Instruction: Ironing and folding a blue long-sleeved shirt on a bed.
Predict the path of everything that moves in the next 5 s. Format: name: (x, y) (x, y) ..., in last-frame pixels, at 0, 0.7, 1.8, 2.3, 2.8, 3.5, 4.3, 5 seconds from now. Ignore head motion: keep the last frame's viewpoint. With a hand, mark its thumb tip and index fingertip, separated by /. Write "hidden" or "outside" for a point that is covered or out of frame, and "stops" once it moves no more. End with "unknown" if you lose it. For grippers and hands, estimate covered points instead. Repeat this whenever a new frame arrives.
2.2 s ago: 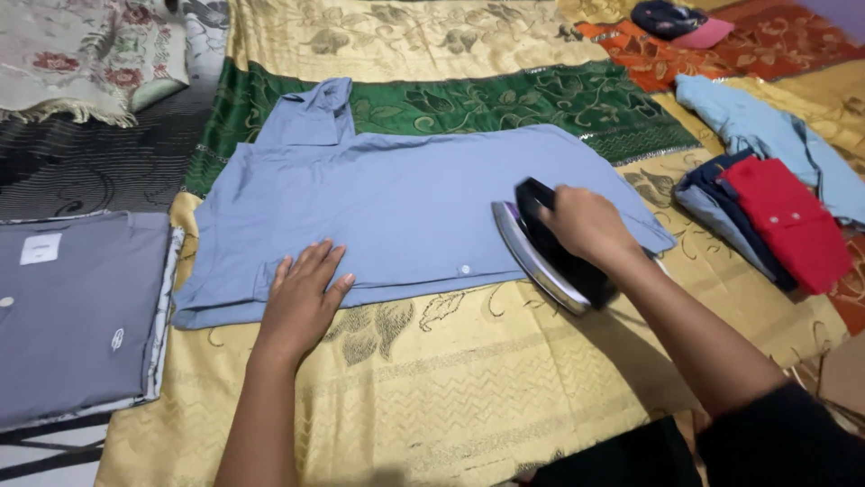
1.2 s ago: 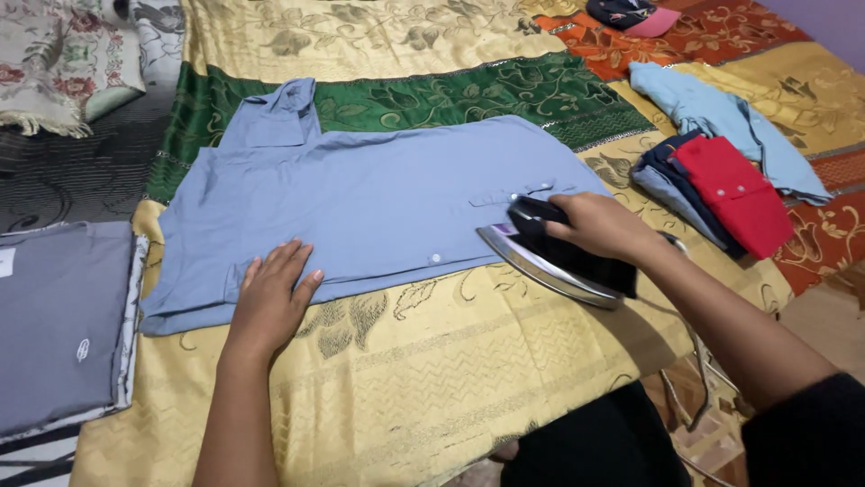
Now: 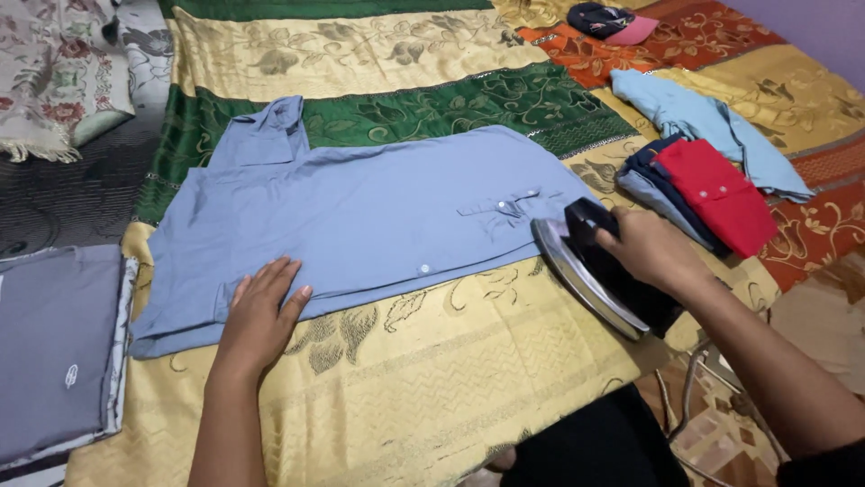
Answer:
black and silver electric iron: (605, 273) (564, 234) (442, 239) (408, 212) (389, 184) (381, 159) (504, 153) (475, 159)
left hand: (307, 290)/(296, 262) (309, 290)/(298, 261) (304, 292)/(293, 263) (304, 291)/(293, 263) (305, 290)/(293, 263) (295, 288)/(284, 260) (293, 284)/(282, 262) (299, 226)/(266, 205)
right hand: (597, 237)/(614, 228) (559, 195)/(579, 193) (423, 211)/(434, 198) (391, 178)/(408, 173) (371, 150)/(387, 147) (368, 130)/(381, 119) (501, 131)/(503, 116) (469, 145)/(467, 128)

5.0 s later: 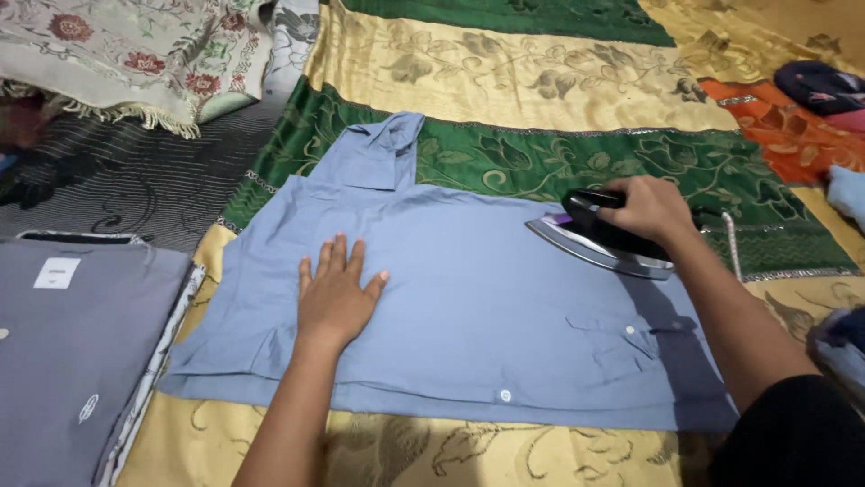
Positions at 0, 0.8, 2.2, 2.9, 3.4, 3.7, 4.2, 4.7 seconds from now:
black and silver electric iron: (605, 233) (456, 211) (659, 233) (561, 228) (452, 226) (397, 228) (457, 229) (615, 237)
left hand: (383, 275)/(356, 239) (387, 281)/(357, 245) (385, 283)/(357, 248) (384, 282)/(356, 246) (386, 281)/(340, 238) (388, 282)/(330, 233) (391, 283)/(337, 235) (389, 285)/(340, 238)
right hand: (603, 216)/(605, 192) (447, 191)/(447, 168) (660, 211)/(669, 183) (560, 208)/(560, 186) (447, 208)/(445, 187) (388, 209)/(389, 191) (453, 205)/(454, 192) (618, 211)/(624, 200)

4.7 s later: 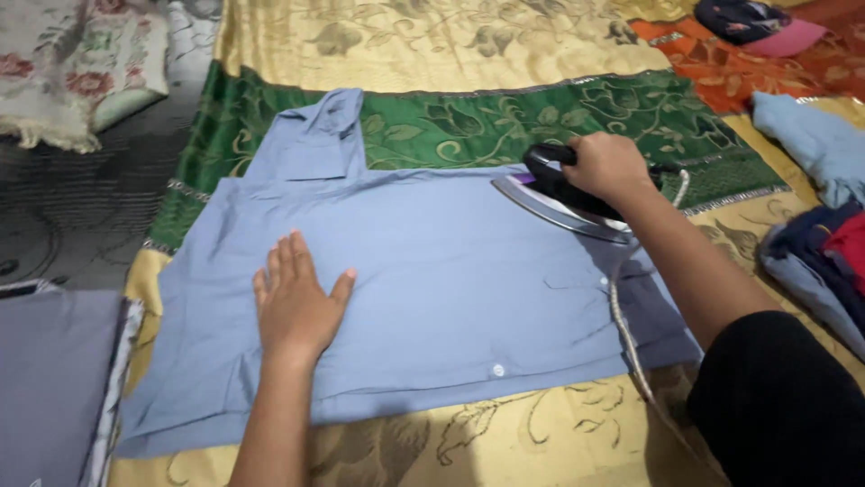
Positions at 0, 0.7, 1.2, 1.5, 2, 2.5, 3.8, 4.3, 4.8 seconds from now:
black and silver electric iron: (568, 196) (696, 228) (765, 298) (788, 323) (774, 302) (774, 302) (774, 302) (774, 302) (737, 285)
left hand: (352, 274)/(290, 232) (353, 273)/(295, 235) (356, 269)/(302, 231) (361, 267)/(316, 237) (316, 214)/(293, 200) (301, 152)/(242, 111) (253, 279)/(222, 291) (257, 289)/(219, 288) (234, 289)/(187, 245)
right hand: (567, 171)/(572, 159) (716, 192)/(724, 193) (774, 257)/(793, 265) (784, 283)/(814, 287) (611, 217)/(634, 197) (552, 167)/(541, 145) (577, 244)/(576, 230) (556, 230)/(568, 203) (737, 257)/(772, 243)

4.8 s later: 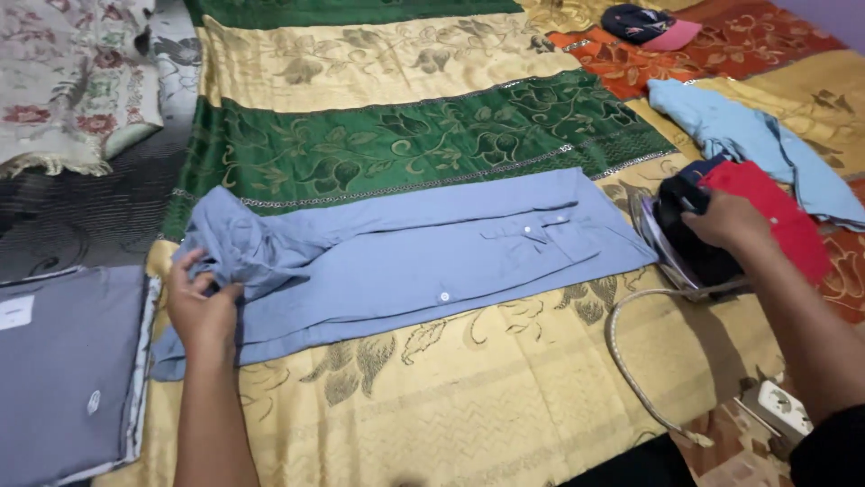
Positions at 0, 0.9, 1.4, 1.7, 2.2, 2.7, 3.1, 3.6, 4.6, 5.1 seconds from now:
black and silver electric iron: (687, 241) (505, 227) (473, 214) (471, 220) (467, 218) (464, 222) (468, 238) (410, 223) (342, 214) (326, 211)
blue long-sleeved shirt: (412, 264) (389, 264) (342, 269) (344, 267) (376, 276) stops
left hand: (242, 286)/(199, 251) (248, 271)/(233, 258) (173, 304)/(166, 291) (181, 352)/(219, 351) (315, 297)/(293, 266) (317, 300)/(297, 269) (320, 304)/(298, 272) (320, 304)/(295, 274) (247, 286)/(241, 285) (231, 289)/(232, 275)
right hand: (683, 217)/(713, 201) (501, 195)/(515, 200) (461, 184)/(480, 196) (457, 190)/(477, 203) (453, 188)/(472, 202) (452, 190)/(468, 202) (462, 214)/(464, 208) (413, 202)/(407, 177) (343, 195)/(338, 179) (325, 193)/(322, 176)

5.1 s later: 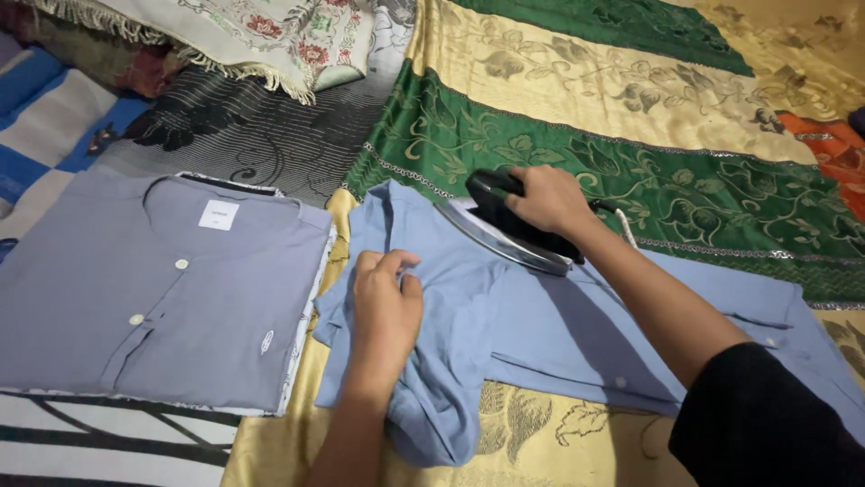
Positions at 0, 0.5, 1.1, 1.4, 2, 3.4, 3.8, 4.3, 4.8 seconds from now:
black and silver electric iron: (514, 225) (504, 246) (478, 224) (457, 214) (530, 226) (458, 215) (533, 228) (618, 241) (696, 257)
left hand: (407, 276)/(411, 261) (404, 279)/(409, 265) (403, 283)/(402, 262) (413, 283)/(408, 260) (405, 283)/(404, 264) (403, 283)/(405, 265) (404, 288)/(403, 269) (400, 296)/(400, 276) (386, 302)/(388, 281)
right hand: (510, 202)/(509, 181) (510, 226)/(501, 194) (480, 200)/(479, 184) (461, 189)/(459, 170) (529, 201)/(528, 186) (461, 194)/(459, 176) (539, 205)/(532, 186) (626, 223)/(617, 203) (708, 239)/(700, 222)

